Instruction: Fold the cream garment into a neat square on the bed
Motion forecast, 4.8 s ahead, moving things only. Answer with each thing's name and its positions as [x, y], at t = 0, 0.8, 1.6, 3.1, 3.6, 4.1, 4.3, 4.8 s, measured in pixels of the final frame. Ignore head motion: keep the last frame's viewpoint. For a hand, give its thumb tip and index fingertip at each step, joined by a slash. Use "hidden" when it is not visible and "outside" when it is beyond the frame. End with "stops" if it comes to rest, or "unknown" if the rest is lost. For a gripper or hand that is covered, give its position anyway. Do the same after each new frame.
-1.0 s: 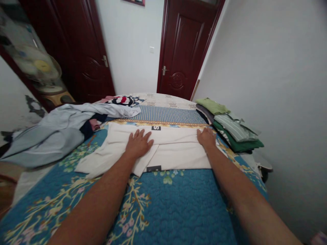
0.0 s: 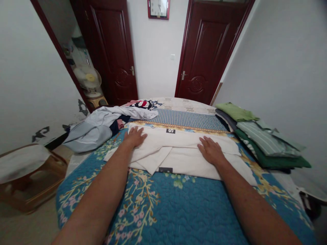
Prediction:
left hand: [146, 134]/[143, 129] [168, 135]/[168, 130] [131, 134]/[130, 129] [150, 121]/[153, 116] [134, 141]/[134, 138] [131, 141]/[134, 136] [128, 141]/[134, 135] [134, 138]/[141, 135]
right hand: [200, 145]/[200, 139] [199, 145]/[199, 139] [199, 145]/[199, 139] [200, 145]/[200, 140] [201, 145]/[201, 140] [159, 155]/[156, 149] [158, 151]/[155, 149] [160, 152]/[157, 146]

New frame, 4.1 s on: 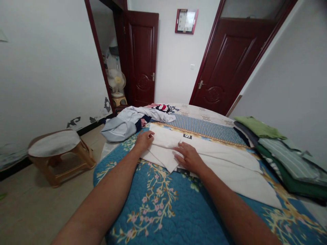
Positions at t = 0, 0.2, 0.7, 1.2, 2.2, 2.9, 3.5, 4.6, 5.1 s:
cream T-shirt: [190, 154] [190, 154] [190, 153] [187, 154] [188, 151] [187, 150] [185, 150] [186, 150] [176, 147]
left hand: [152, 138]/[155, 135] [150, 138]/[154, 134] [156, 136]/[161, 134] [169, 149]/[168, 139] [164, 142]/[160, 134] [164, 141]/[159, 134] [178, 153]/[180, 144] stops
right hand: [177, 155]/[174, 149] [176, 152]/[173, 149] [178, 153]/[175, 147] [176, 147]/[174, 138] [183, 147]/[188, 141] [253, 168]/[260, 168] [260, 165]/[258, 171] [255, 163]/[253, 163] [210, 146]/[208, 143]

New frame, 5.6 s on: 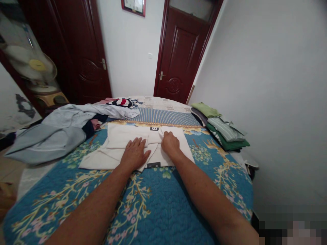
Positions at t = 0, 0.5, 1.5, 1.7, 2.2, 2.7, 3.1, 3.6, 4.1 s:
left hand: [148, 150]/[146, 141] [148, 150]/[146, 141] [166, 155]/[167, 155] [164, 157]/[165, 156] [165, 163]/[165, 155] [165, 162]/[166, 155] [160, 162]/[161, 160] [120, 133]/[117, 134] [103, 141]/[96, 143]
right hand: [166, 139]/[165, 137] [159, 143]/[159, 141] [175, 139]/[178, 132] [171, 136]/[176, 131] [175, 130]/[179, 127] [179, 151]/[184, 143] [184, 164]/[183, 153] [184, 139]/[183, 143] [183, 141]/[181, 142]

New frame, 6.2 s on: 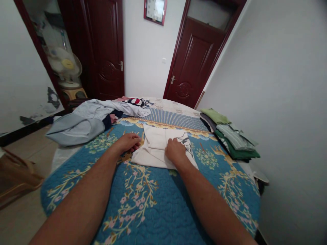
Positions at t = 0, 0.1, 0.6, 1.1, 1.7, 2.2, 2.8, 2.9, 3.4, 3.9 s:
left hand: [146, 141]/[141, 143] [145, 141]/[141, 143] [145, 141]/[142, 142] [167, 140]/[163, 134] [177, 147]/[177, 139] [175, 162]/[170, 145] [176, 162]/[170, 145] [176, 163]/[170, 145] [170, 132]/[163, 127] [167, 131]/[166, 128]
right hand: [169, 146]/[170, 144] [171, 149]/[172, 146] [170, 153]/[168, 150] [174, 160]/[174, 157] [183, 153]/[184, 144] [177, 140]/[180, 134] [178, 142]/[182, 133] [180, 150]/[182, 140] [185, 160]/[186, 149] [185, 160]/[185, 149]

